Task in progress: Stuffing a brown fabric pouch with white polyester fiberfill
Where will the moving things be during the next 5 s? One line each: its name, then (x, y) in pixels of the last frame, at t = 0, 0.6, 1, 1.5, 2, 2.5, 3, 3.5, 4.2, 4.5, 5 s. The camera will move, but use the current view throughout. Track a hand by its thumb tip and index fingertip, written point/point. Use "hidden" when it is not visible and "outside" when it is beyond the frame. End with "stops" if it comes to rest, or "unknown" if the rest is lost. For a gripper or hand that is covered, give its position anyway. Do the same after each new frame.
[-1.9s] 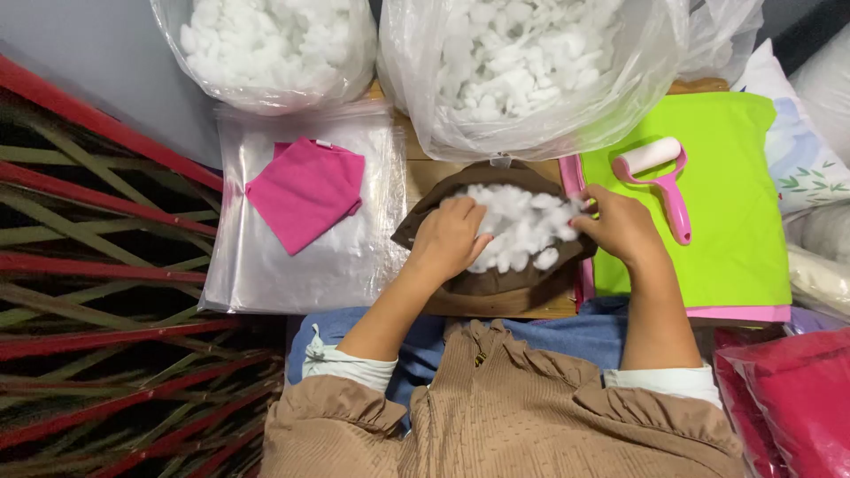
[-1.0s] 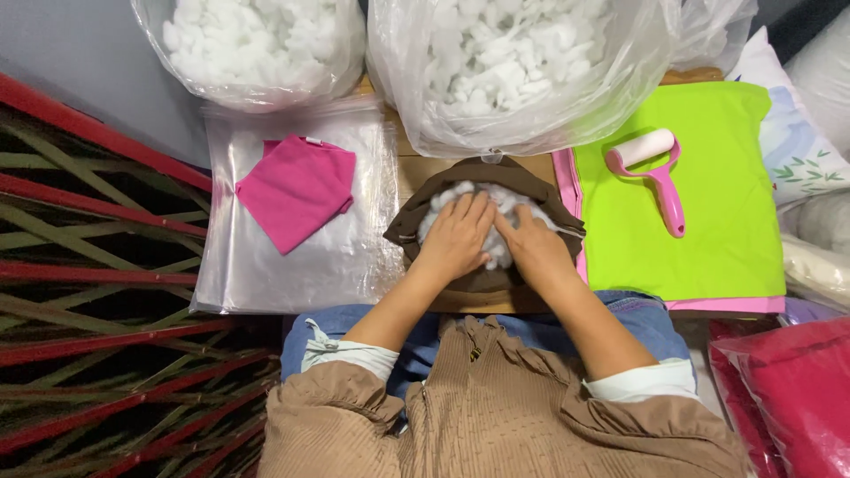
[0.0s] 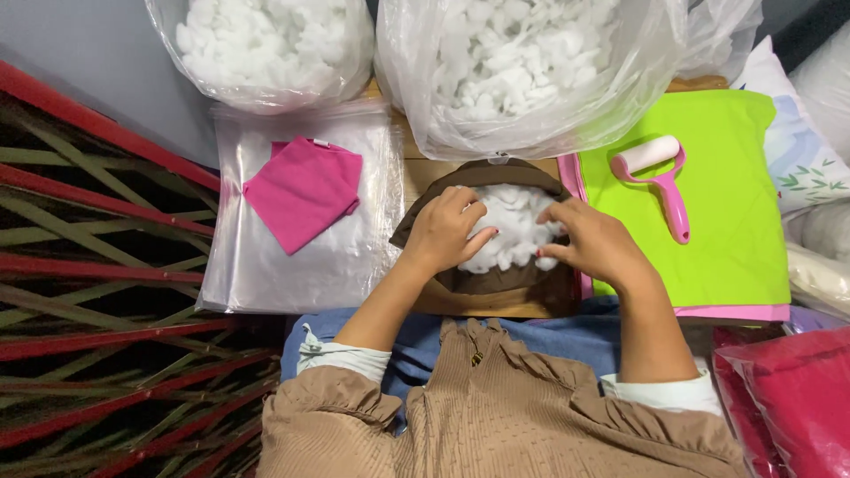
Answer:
brown fabric pouch: (491, 231) (496, 231) (495, 233) (501, 220) (492, 228) (477, 230) (505, 220) (502, 216) (480, 229) (494, 225) (492, 223)
left hand: (494, 228)/(478, 215) (482, 215)/(483, 194) (423, 242)/(411, 234) (403, 178)/(418, 183) (439, 217)/(421, 179) (425, 213)/(422, 216) (434, 197)/(415, 190) (377, 179)/(370, 162) (424, 260)/(425, 247) (407, 202)/(425, 170) (373, 193)/(390, 153)
right hand: (542, 257)/(546, 228) (548, 233)/(548, 217) (563, 239)/(579, 223) (616, 179)/(595, 179) (566, 248)/(574, 193) (533, 234)/(527, 221) (627, 186)/(608, 163) (636, 173)/(646, 153) (570, 269)/(561, 238) (578, 240)/(564, 188) (629, 195)/(605, 174)

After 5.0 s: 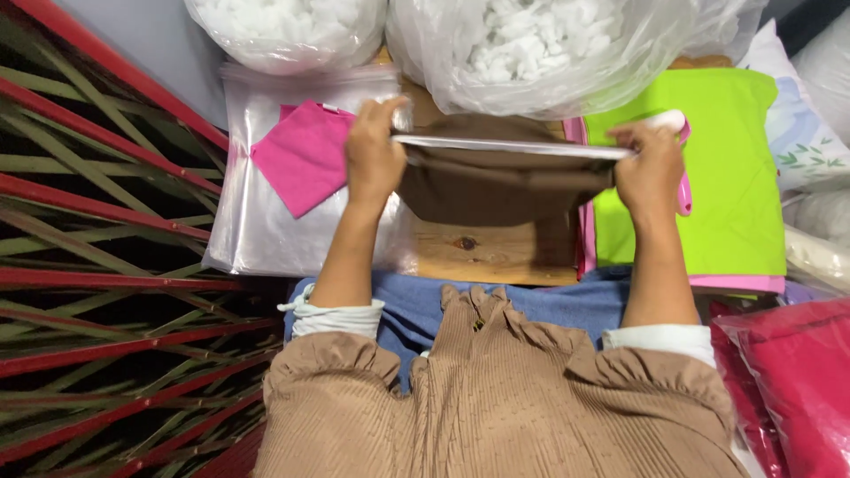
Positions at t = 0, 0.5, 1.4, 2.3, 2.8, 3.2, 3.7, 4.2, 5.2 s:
brown fabric pouch: (502, 173) (479, 224) (497, 180) (480, 209) (480, 216) (485, 207) stops
large plastic bag of fiberfill: (538, 50) (538, 50) (538, 50) (538, 50) (538, 50) (538, 50) (538, 50) outside (534, 5)
left hand: (386, 146)/(405, 103) (419, 285)/(430, 257) (405, 263)/(417, 250) (476, 178)/(465, 163) (471, 164)/(458, 137) (481, 180)/(468, 152) (486, 102)/(496, 79) outside (497, 61)/(495, 66)
right hand: (633, 158)/(611, 136) (598, 273)/(570, 253) (614, 261)/(595, 236) (500, 172)/(506, 158) (496, 157)/(511, 135) (497, 176)/(509, 147) (539, 136)/(548, 121) outside/(610, 11) (548, 67)/(542, 50)

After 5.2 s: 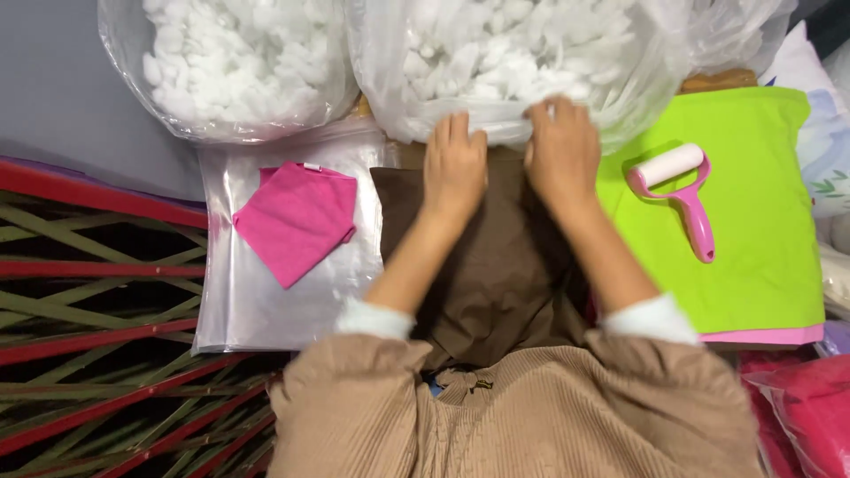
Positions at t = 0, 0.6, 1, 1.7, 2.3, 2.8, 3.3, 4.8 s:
brown fabric pouch: (489, 259) (481, 252) (478, 255) (474, 235) (483, 237) (480, 248) (500, 253) (477, 257)
large plastic bag of fiberfill: (515, 66) (500, 124) stops
left hand: (478, 138)/(476, 143) (466, 263)/(454, 233) (465, 283)/(453, 253) (466, 357)/(476, 339) (485, 340)/(483, 334) (491, 340)/(485, 310) (373, 291)/(395, 253) (441, 225)/(423, 196)
right hand: (537, 135)/(528, 118) (494, 257)/(498, 225) (480, 277)/(485, 241) (536, 378)/(510, 310) (508, 366)/(511, 312) (619, 326)/(578, 289) (718, 277)/(705, 228) (494, 215)/(504, 185)

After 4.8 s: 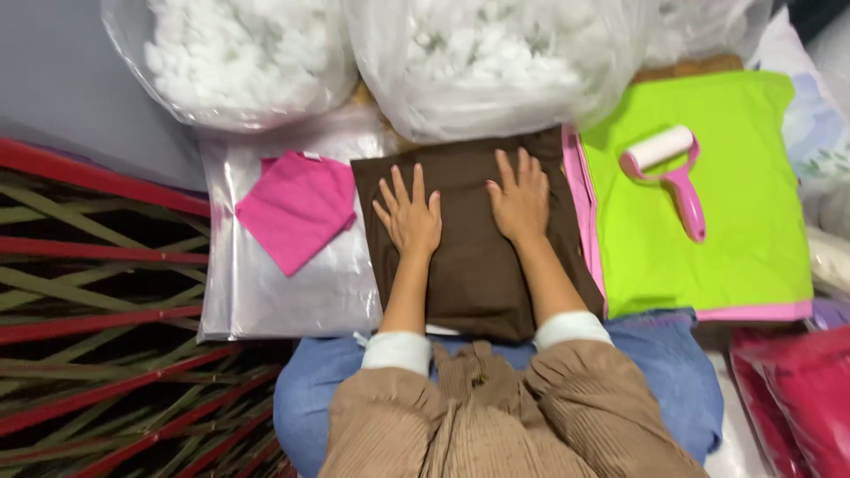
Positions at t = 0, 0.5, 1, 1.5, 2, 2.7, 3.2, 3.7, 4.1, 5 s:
brown fabric pouch: (473, 232) (470, 238) (472, 243) (471, 227) (473, 227) (493, 223) (528, 264) (493, 202) (484, 218) (535, 296)
left hand: (437, 195)/(418, 167) (438, 180)/(420, 154) (467, 240)/(452, 207) (487, 340)/(472, 314) (450, 266)/(448, 253) (394, 262)/(427, 228) (368, 275)/(383, 272) (365, 269)/(390, 236) (409, 243)/(412, 246) (290, 262)/(331, 240)
right hand: (489, 184)/(499, 153) (492, 170)/(506, 143) (477, 227)/(485, 196) (505, 331)/(500, 296) (560, 238)/(551, 236) (641, 206)/(624, 191) (720, 241)/(703, 221) (650, 220)/(623, 187) (609, 225)/(610, 219) (800, 250)/(808, 227)

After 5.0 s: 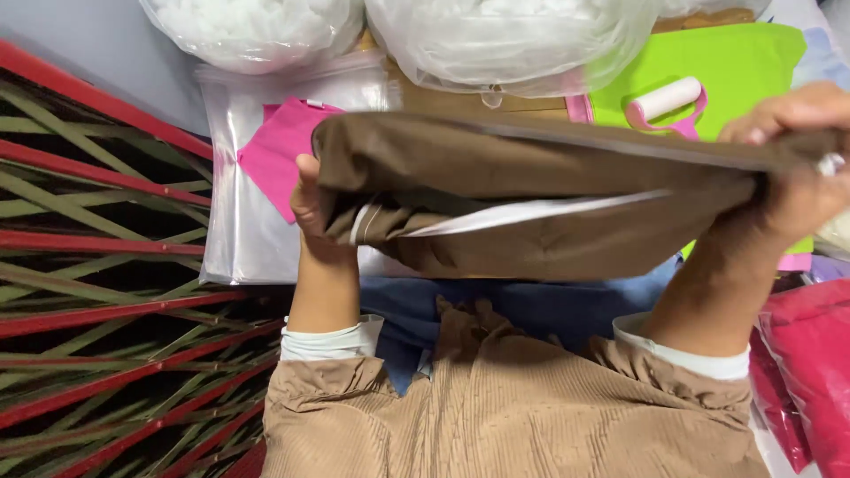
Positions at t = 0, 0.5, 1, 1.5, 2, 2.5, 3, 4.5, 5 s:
brown fabric pouch: (531, 193) (511, 132) (497, 152) (508, 151) (533, 113) (493, 163) (558, 188) (501, 144) (495, 162)
left hand: (302, 163)/(341, 144) (405, 183)/(412, 134) (417, 144)/(439, 140) (387, 131)/(406, 127) (385, 140)/(390, 95) (432, 171)/(441, 151) (407, 229)/(408, 94) (370, 145)/(390, 149) (413, 201)/(433, 142)
right hand: (784, 139)/(794, 119) (670, 121)/(652, 96) (590, 140)/(588, 134) (646, 113)/(636, 96) (680, 82)/(685, 79) (602, 176)/(594, 140) (747, 139)/(769, 127) (643, 128)/(663, 143) (587, 179)/(602, 129)

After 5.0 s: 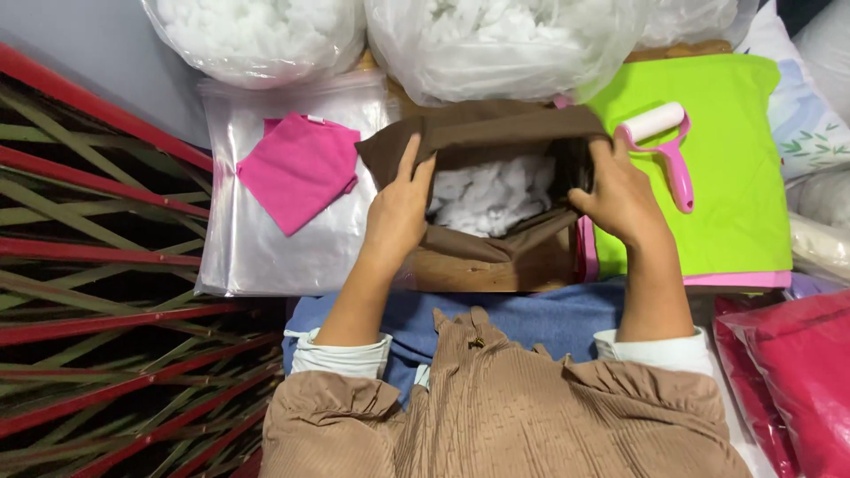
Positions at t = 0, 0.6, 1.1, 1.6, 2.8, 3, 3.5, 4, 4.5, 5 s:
brown fabric pouch: (489, 179) (483, 188) (484, 189) (497, 187) (474, 198) (476, 192) stops
handful of white fiberfill: hidden hidden hidden (518, 30) (478, 249) (480, 248) (478, 221) (486, 225) (486, 209) (495, 220)
left hand: (409, 216)/(429, 159) (426, 218)/(421, 185) (478, 149)/(475, 124) (488, 35)/(490, 35) (437, 226)/(445, 223) (444, 221)/(450, 220) (464, 237)/(468, 207) (451, 228)/(460, 215) (486, 237)/(470, 209) (454, 226)/(452, 232)
right hand: (578, 197)/(592, 150) (555, 185)/(555, 162) (523, 136)/(519, 121) (534, 48)/outside (508, 235)/(503, 201) (491, 283)/(468, 235) (492, 225)/(484, 196) (509, 251)/(504, 204) (500, 210)/(508, 196) (551, 216)/(538, 209)

